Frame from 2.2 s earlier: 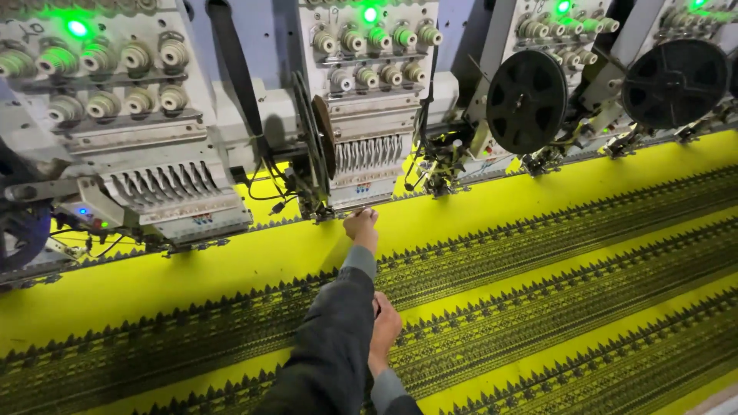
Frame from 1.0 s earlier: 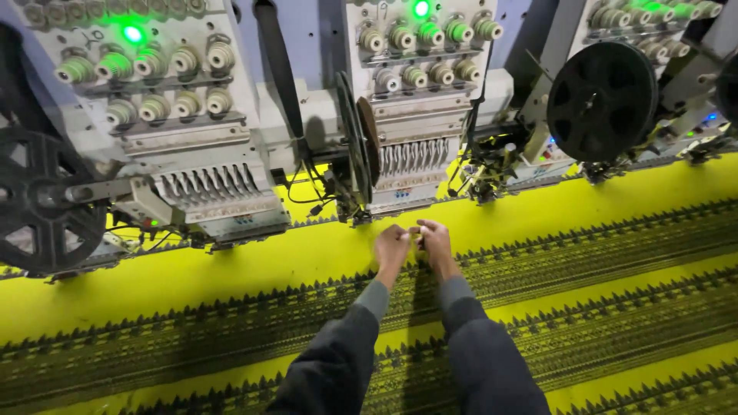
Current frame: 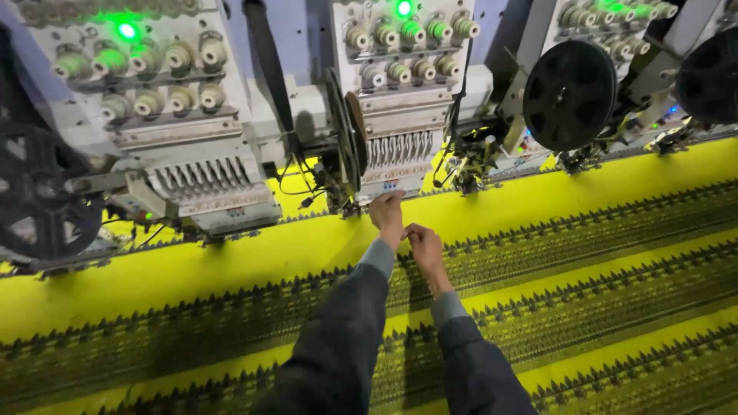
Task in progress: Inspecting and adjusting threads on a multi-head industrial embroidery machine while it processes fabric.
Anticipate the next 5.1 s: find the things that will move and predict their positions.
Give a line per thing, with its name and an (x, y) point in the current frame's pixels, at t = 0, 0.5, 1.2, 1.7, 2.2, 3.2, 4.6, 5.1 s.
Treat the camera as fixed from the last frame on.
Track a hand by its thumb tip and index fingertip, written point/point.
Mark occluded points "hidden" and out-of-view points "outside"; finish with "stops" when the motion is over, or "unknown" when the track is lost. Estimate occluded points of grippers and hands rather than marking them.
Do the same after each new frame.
thin dark thread: (404, 228) (415, 274) outside hidden hidden hidden hidden hidden
left hand: (399, 191)/(400, 192) (408, 271)/(418, 284) outside outside outside outside outside outside/(654, 387)
right hand: (412, 231)/(401, 236) (421, 273)/(410, 278) outside outside outside outside outside outside/(663, 394)

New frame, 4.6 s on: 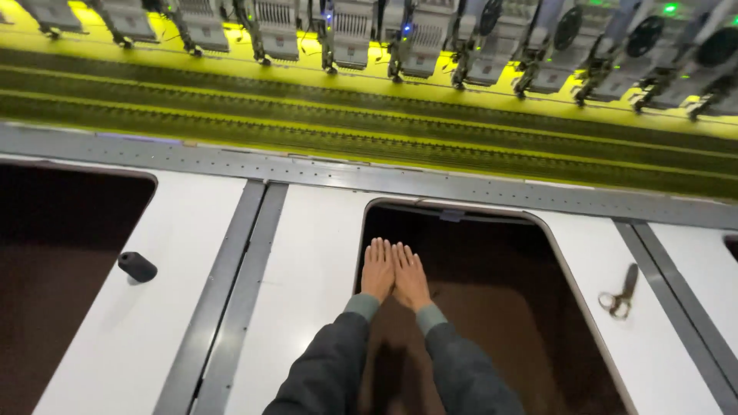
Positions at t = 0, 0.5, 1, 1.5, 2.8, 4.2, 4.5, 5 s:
thin dark thread: hidden hidden hidden hidden (403, 104) (413, 117) (415, 107) (420, 108)
left hand: (391, 261)/(389, 241) (386, 197)/(383, 180) (386, 162)/(383, 146) (390, 143)/(388, 129) (406, 103)/(406, 102) (410, 114)/(415, 116) (412, 99)/(416, 100) (413, 101)/(417, 101)
right hand: (396, 288)/(392, 248) (391, 219)/(386, 184) (386, 178)/(385, 149) (393, 165)/(385, 136) (411, 126)/(414, 114) (416, 112)/(411, 118) (417, 111)/(411, 113) (426, 109)/(422, 109)

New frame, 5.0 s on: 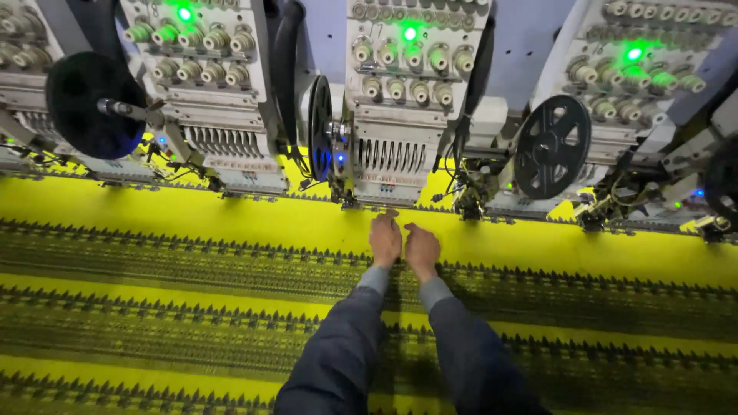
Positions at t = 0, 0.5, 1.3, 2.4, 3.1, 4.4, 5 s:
left hand: (390, 220)/(398, 214) (407, 246)/(412, 222) (422, 256)/(423, 238) (399, 248)/(403, 256) (409, 231)/(415, 235) (434, 285)/(445, 252) (421, 268)/(428, 243)
right hand: (412, 231)/(406, 227) (425, 247)/(418, 235) (445, 267)/(445, 251) (422, 260)/(418, 250) (410, 270)/(403, 268) (448, 295)/(450, 259) (428, 303)/(435, 274)

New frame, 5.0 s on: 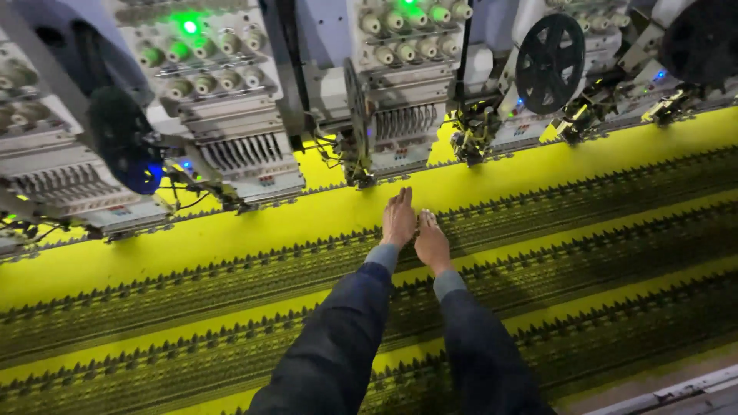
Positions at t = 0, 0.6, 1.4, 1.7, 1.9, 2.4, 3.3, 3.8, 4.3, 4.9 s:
thin dark thread: hidden (398, 194) (398, 187) (411, 209) (408, 208) (397, 205) (404, 211) (406, 196) (404, 193) (412, 235)
left hand: (409, 210)/(409, 187) (394, 193)/(401, 191) (397, 187)/(403, 196) (401, 219)/(406, 219) (407, 226)/(409, 227) (406, 227)/(408, 234) (401, 188)/(410, 191) (396, 177)/(406, 177) (395, 174)/(399, 184) (408, 232)/(413, 251)
right hand: (423, 238)/(422, 212) (411, 236)/(415, 211) (414, 240)/(416, 218) (420, 200)/(421, 196) (411, 197)/(411, 194) (393, 192)/(397, 191) (402, 214)/(415, 220) (412, 197)/(412, 200) (409, 198)/(406, 193) (419, 233)/(409, 231)

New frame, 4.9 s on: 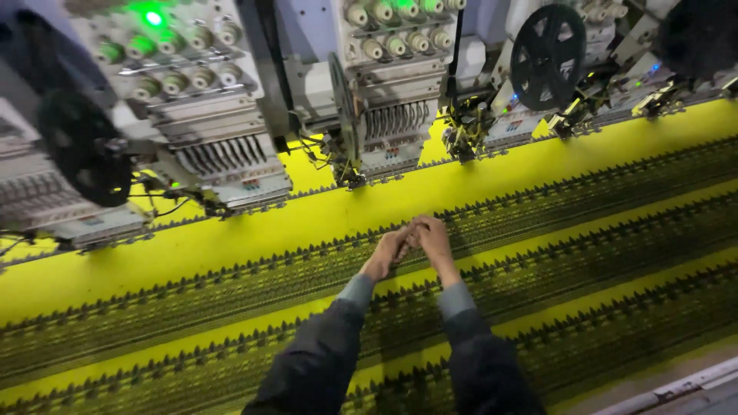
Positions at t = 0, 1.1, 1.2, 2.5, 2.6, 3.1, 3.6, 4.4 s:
left hand: (408, 226)/(414, 244) outside/(441, 407) outside/(442, 414) outside outside outside outside outside
right hand: (418, 225)/(408, 224) (446, 400)/(440, 378) outside/(446, 398) outside outside outside outside outside

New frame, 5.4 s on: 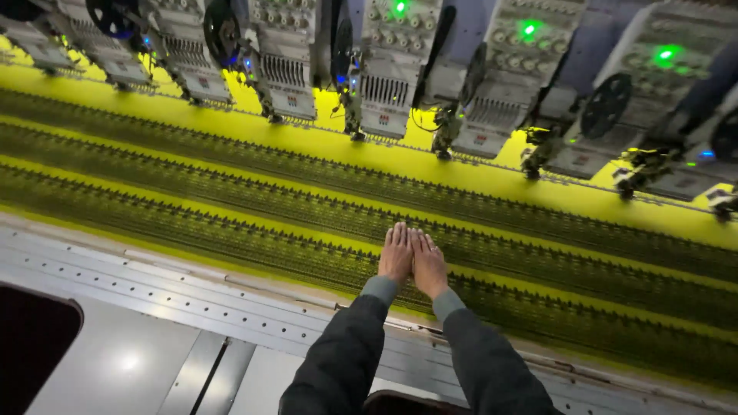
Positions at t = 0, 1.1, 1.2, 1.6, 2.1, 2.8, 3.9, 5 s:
left hand: (409, 255)/(411, 230) (385, 162)/(390, 158) (387, 162)/(390, 158) (388, 161)/(390, 160) (382, 166)/(391, 159) (385, 171)/(391, 174) (435, 256)/(424, 255) (477, 179)/(476, 177)
right hand: (417, 267)/(412, 230) (407, 228)/(407, 213) (390, 213)/(399, 193) (384, 193)/(394, 175) (395, 185)/(396, 183) (385, 204)/(378, 215) (450, 217)/(450, 215) (481, 186)/(489, 176)

